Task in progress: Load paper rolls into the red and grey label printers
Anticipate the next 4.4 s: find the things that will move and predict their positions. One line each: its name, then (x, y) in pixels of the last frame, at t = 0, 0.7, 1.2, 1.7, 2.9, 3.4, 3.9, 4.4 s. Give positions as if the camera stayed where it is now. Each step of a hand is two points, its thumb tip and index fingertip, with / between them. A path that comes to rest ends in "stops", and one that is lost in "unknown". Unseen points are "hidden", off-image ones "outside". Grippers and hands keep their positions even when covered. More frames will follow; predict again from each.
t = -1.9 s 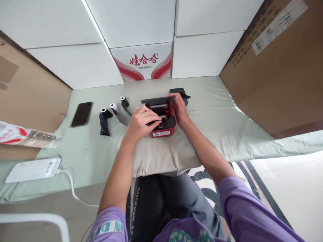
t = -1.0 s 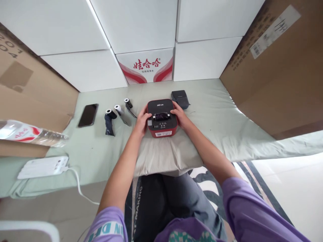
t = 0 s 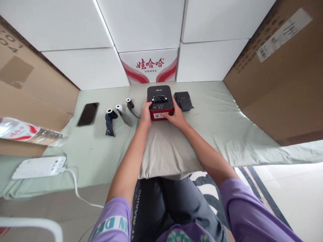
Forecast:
small grey label printer: (183, 101) (183, 101) (183, 104) (170, 139) (169, 142) (171, 143) (170, 148) (172, 150)
left hand: (152, 103)/(154, 95) (158, 109)/(149, 97) (162, 112)/(148, 96) (159, 144)/(163, 129) (155, 144)/(159, 130) (157, 144)/(161, 127) (157, 134)/(153, 120) (165, 135)/(165, 135)
right hand: (160, 115)/(168, 96) (191, 103)/(198, 93) (176, 110)/(193, 97) (165, 145)/(180, 129) (164, 146)/(176, 131) (164, 146)/(176, 131) (165, 156)/(177, 136) (165, 155)/(177, 136)

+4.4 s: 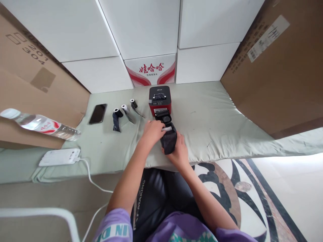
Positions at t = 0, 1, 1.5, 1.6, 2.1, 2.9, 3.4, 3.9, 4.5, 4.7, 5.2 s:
small grey label printer: (169, 138) (167, 133) (167, 132) (167, 133) (167, 132) (169, 132) (168, 134) (169, 134) (167, 134) (175, 127) (184, 100)
black paper roll with long dark tail: (117, 116) (117, 116) (116, 114) (115, 114) (148, 114) (167, 129) hidden hidden hidden hidden hidden
white paper roll with dark tail: (167, 130) (99, 113) (108, 120) stops
left hand: (164, 129)/(165, 130) (101, 110)/(98, 107) (119, 112)/(118, 108) (118, 113)/(117, 110) (148, 119)/(144, 115) (164, 128)/(166, 128) (159, 124)/(158, 121) (165, 131)/(164, 122) (156, 123)/(157, 120) (155, 122)/(155, 120) (158, 124)/(158, 125)
right hand: (165, 147)/(176, 131) (164, 147)/(176, 130) (164, 147)/(176, 130) (164, 147)/(176, 130) (171, 129)/(173, 125) (172, 113)/(171, 113) (170, 118)/(169, 119) (169, 128)/(165, 122) (162, 146)/(174, 127) (169, 134)/(177, 124) (178, 105)/(193, 94)

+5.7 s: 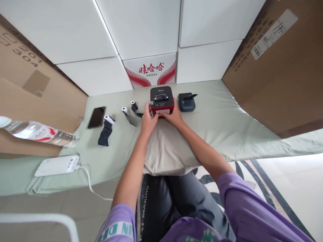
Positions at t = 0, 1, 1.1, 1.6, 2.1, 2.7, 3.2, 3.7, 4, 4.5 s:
red label printer: (162, 101) (160, 106) (161, 106) (161, 106) (161, 107) (161, 105) (161, 106) (160, 105) (161, 105) (157, 107)
black paper roll with white-striped tail: hidden (159, 99) (159, 99) (158, 101) (155, 94) (142, 105) (122, 96) (120, 101) (122, 101) (129, 98)
left hand: (157, 114)/(150, 101) (144, 110)/(150, 103) (147, 103)/(152, 101) (156, 106)/(162, 103) (154, 96)/(153, 90) (144, 106)/(144, 103) (118, 91)/(117, 87) (116, 100)/(112, 99) (121, 97)/(119, 99) (122, 96)/(118, 92)
right hand: (159, 113)/(171, 96) (160, 120)/(169, 102) (160, 120)/(169, 102) (159, 120)/(169, 101) (160, 120)/(169, 102) (160, 120)/(169, 101) (160, 120)/(170, 101) (160, 120)/(170, 101) (160, 120)/(170, 102) (165, 112)/(171, 100)

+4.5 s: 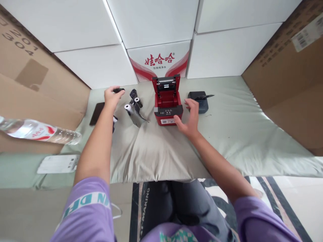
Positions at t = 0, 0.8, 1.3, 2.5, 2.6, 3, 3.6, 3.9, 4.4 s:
white paper roll with grey tail: (130, 111) (130, 111) (130, 111) (130, 111) (130, 111) (130, 111) (128, 111) (125, 98) (164, 97)
black paper roll with white-striped tail: (134, 94) (134, 94) (131, 88) (128, 95) (116, 93) (118, 107) (119, 108) stops
black tube: (118, 90) (147, 89) (152, 81) hidden hidden hidden hidden hidden hidden
left hand: (125, 92)/(122, 87) (130, 92)/(128, 91) (135, 90)/(129, 84) (126, 88)/(125, 85) (112, 90)/(110, 87) (123, 108)/(120, 104) (131, 107)/(129, 105) (125, 93)/(121, 85) (159, 95)/(157, 88)
right hand: (174, 117)/(182, 101) (150, 83)/(146, 87) (156, 76)/(153, 72) (151, 82)/(144, 73) (153, 81)/(149, 73) (153, 84)/(150, 80) (160, 79)/(157, 77) (152, 83)/(149, 84) (161, 96)/(159, 91)

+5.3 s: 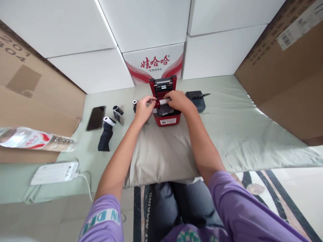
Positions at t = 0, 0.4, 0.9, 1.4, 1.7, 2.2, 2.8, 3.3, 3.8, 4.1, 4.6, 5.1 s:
small grey label printer: (197, 101) (197, 101) (197, 101) (197, 101) (197, 101) (197, 101) (194, 100) (193, 139) (186, 141) stops
left hand: (155, 102)/(157, 100) (167, 114)/(167, 107) (167, 112)/(168, 104) (153, 95)/(153, 96) (158, 102)/(155, 93) (157, 103)/(152, 94) (193, 142)/(197, 140) (178, 137)/(182, 126) (171, 152)/(176, 137) stops

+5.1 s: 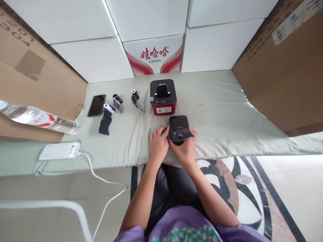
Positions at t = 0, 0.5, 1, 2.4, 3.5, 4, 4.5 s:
small grey label printer: (179, 129) (179, 130) (176, 134) (170, 132) stops
black paper roll with long dark tail: hidden hidden hidden (167, 129) (124, 102) stops
white paper roll with dark tail: (108, 114) (108, 114) (108, 114) (108, 114) (108, 114) (108, 114) (99, 106)
left hand: (163, 138)/(170, 127) (161, 136)/(169, 127) (163, 136)/(170, 131) (163, 131)/(161, 125) (113, 85)/(107, 84) unknown
right hand: (172, 140)/(185, 125) (171, 141)/(184, 126) (168, 145)/(184, 126) (166, 149)/(178, 126) stops

